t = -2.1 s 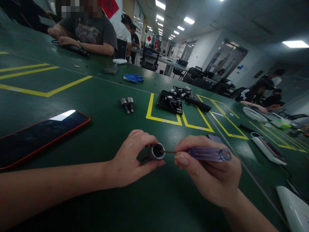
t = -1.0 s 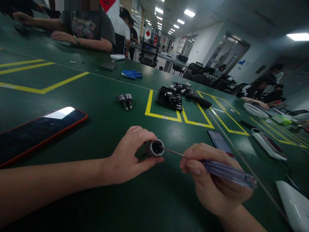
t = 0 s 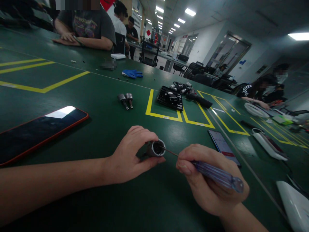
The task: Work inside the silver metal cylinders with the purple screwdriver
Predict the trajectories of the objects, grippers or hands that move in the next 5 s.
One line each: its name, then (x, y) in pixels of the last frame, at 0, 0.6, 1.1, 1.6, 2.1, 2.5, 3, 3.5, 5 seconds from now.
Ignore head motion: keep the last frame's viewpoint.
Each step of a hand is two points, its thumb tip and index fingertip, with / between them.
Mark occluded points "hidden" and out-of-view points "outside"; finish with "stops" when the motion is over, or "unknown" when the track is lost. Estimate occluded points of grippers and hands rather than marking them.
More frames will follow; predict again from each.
purple-handled screwdriver: (204, 168) (203, 168) (200, 179) (208, 175) (201, 175) (201, 186) (202, 148) (208, 140) (200, 151)
right hand: (180, 162)/(178, 171) (180, 163)/(179, 170) (179, 172)/(175, 173) (190, 167)/(185, 168) (189, 167)/(182, 174) (185, 171)/(178, 176) (186, 148)/(185, 153) (187, 142)/(187, 149) (182, 154)/(183, 156)

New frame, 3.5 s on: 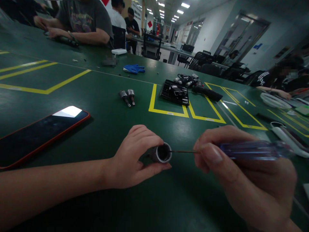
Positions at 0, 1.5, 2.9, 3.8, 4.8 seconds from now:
purple-handled screwdriver: (232, 151) (218, 164) (223, 159) (219, 166) (224, 176)
left hand: (167, 164)/(165, 148) (167, 161)/(165, 152) (164, 159)/(157, 152) (164, 161)/(155, 157) (165, 159)/(157, 155)
right hand: (197, 152)/(197, 161) (191, 168)/(192, 169) (192, 161)/(193, 166) (190, 165)/(190, 168) (193, 176)/(192, 181)

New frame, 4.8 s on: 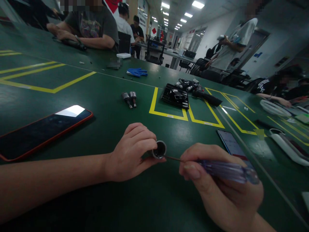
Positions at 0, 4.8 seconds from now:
silver metal cylinder: (158, 150) (165, 104)
silver metal cylinder: (127, 99) (112, 106)
left hand: (162, 156)/(155, 152) (120, 96)/(114, 92)

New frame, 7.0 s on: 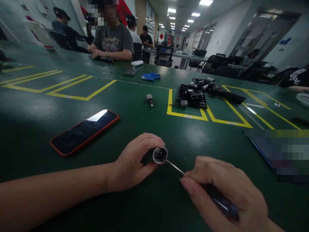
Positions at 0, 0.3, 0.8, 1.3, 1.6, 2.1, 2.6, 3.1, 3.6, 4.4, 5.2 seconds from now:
purple-handled screwdriver: (203, 186) (199, 173) (202, 181) (201, 184) (203, 180) (191, 200) (177, 202) (188, 203) (187, 201) (196, 176) (199, 176)
silver metal cylinder: (160, 155) (160, 155) (160, 157) (160, 156) (160, 157) (159, 155) (158, 155) (159, 157) (158, 156) (155, 149) (152, 154)
right hand: (187, 180)/(190, 195) (189, 178)/(186, 175) (192, 180)/(185, 184) (188, 180)/(180, 187) (192, 179)/(185, 182) (175, 208)/(172, 201) (170, 199)/(165, 204) (178, 193)/(172, 193) (178, 200)/(172, 197) (192, 180)/(185, 173) (194, 180)/(188, 175)

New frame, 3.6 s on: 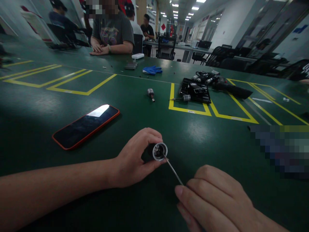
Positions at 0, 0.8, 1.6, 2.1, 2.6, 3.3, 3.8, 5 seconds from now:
purple-handled screwdriver: (191, 200) (202, 175) (205, 175) (195, 177) (196, 172) (193, 167) (191, 168) (202, 183)
silver metal cylinder: (159, 151) (156, 145) (153, 149) (150, 152) stops
left hand: (162, 159)/(161, 148) (162, 155)/(162, 141) (162, 158)/(162, 144) (160, 156)/(157, 152) (158, 155)/(156, 152) (158, 156)/(156, 155) stops
right hand: (181, 199)/(174, 196) (197, 178)/(189, 172) (199, 179)/(193, 174) (192, 181)/(181, 175) (190, 177)/(183, 172) (188, 169)/(187, 168) (186, 172)/(184, 170) (198, 189)/(191, 188)

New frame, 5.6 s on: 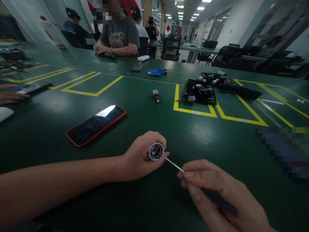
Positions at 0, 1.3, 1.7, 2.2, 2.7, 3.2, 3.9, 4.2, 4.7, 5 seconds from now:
purple-handled screwdriver: (198, 184) (200, 171) (201, 170) (198, 177) (202, 194) (198, 168) (200, 170) (199, 164) (200, 172) (200, 168)
right hand: (194, 191)/(183, 185) (194, 176)/(191, 175) (197, 176)/(195, 175) (195, 182)/(188, 180) (198, 191)/(184, 189) (196, 176)/(192, 176) (195, 173)/(190, 175) (198, 166)/(192, 166) (195, 175)/(190, 175) (197, 170)/(190, 173)

